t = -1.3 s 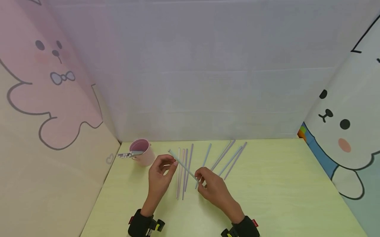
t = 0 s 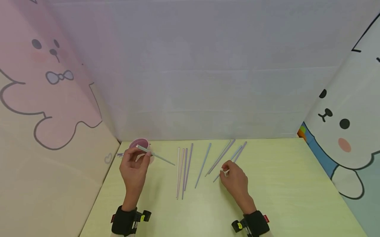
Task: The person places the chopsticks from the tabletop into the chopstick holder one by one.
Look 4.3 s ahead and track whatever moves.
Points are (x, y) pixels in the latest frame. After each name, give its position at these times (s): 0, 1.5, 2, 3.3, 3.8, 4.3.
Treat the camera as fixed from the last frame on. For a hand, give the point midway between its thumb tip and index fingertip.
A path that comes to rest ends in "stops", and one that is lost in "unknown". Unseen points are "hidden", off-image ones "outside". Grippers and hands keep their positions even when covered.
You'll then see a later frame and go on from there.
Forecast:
pale green chopstick: (156, 155) (119, 149) (123, 149) hidden hidden hidden
purple chopstick: (237, 158) (239, 159) (242, 158) (246, 161) (243, 159) hidden
left hand: (145, 153) (109, 149) (112, 148) (117, 153) (121, 153) unknown
right hand: (221, 171) (233, 173) (242, 174) (251, 181) (248, 179) unknown

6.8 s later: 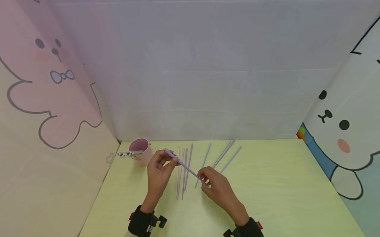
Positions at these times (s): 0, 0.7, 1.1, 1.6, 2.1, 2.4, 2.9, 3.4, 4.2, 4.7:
purple chopstick: (182, 164) (173, 161) (157, 158) (128, 149) (117, 147) (120, 147) (125, 149) hidden hidden hidden
light blue chopstick: (228, 164) (228, 164) (228, 164) (228, 164) (228, 164) (228, 164) (234, 163) (238, 162) (240, 163) (234, 159)
left hand: (174, 157) (160, 154) (143, 152) (114, 146) (104, 145) (107, 146) (114, 147) (115, 149) (124, 150) (134, 150)
right hand: (200, 179) (212, 174) (214, 175) (222, 174) (225, 171) (227, 171) (232, 173) (241, 176) (243, 179) (237, 176)

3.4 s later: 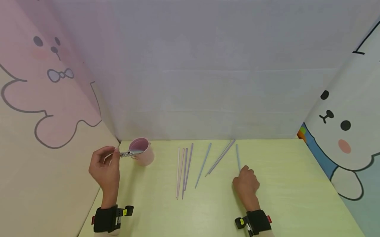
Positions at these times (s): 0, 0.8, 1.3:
left hand: (114, 150) (124, 150) (134, 151)

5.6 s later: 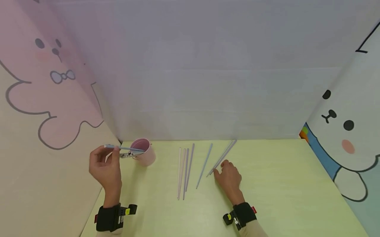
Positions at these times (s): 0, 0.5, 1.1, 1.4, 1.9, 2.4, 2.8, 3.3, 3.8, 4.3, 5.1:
purple chopstick: (223, 157) (223, 157) (225, 158) (231, 157) (238, 158) (242, 161) (242, 162) (236, 160) (225, 158) (211, 155) (190, 161)
left hand: (112, 147) (114, 150) (115, 152) (115, 153) (117, 153) (121, 153) (132, 155) (149, 158) (157, 159) (168, 158) (176, 159)
right hand: (217, 169) (219, 168) (222, 167) (229, 169) (241, 170) (246, 175) (247, 178) (241, 176) (230, 175) (219, 174) (202, 176)

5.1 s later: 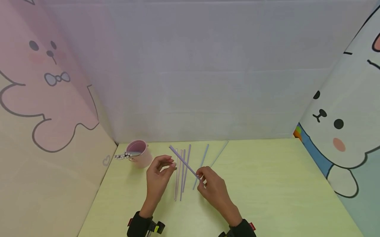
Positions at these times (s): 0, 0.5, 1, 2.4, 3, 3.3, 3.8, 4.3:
purple chopstick: (186, 164) (180, 172) (178, 171) hidden (117, 150) hidden hidden hidden
pale green chopstick: (216, 159) (216, 159) (216, 159) (216, 159) (219, 158) (224, 158) (229, 158) (230, 160)
right hand: (198, 178) (195, 181) (195, 181) (208, 171) (213, 172) (222, 173) (232, 174) (236, 178)

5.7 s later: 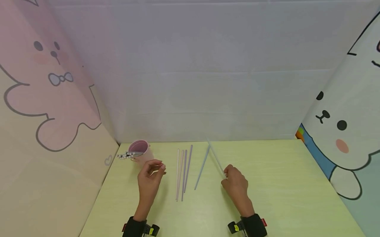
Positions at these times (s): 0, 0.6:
pale green chopstick: (217, 159) (205, 156)
right hand: (226, 177) (217, 176)

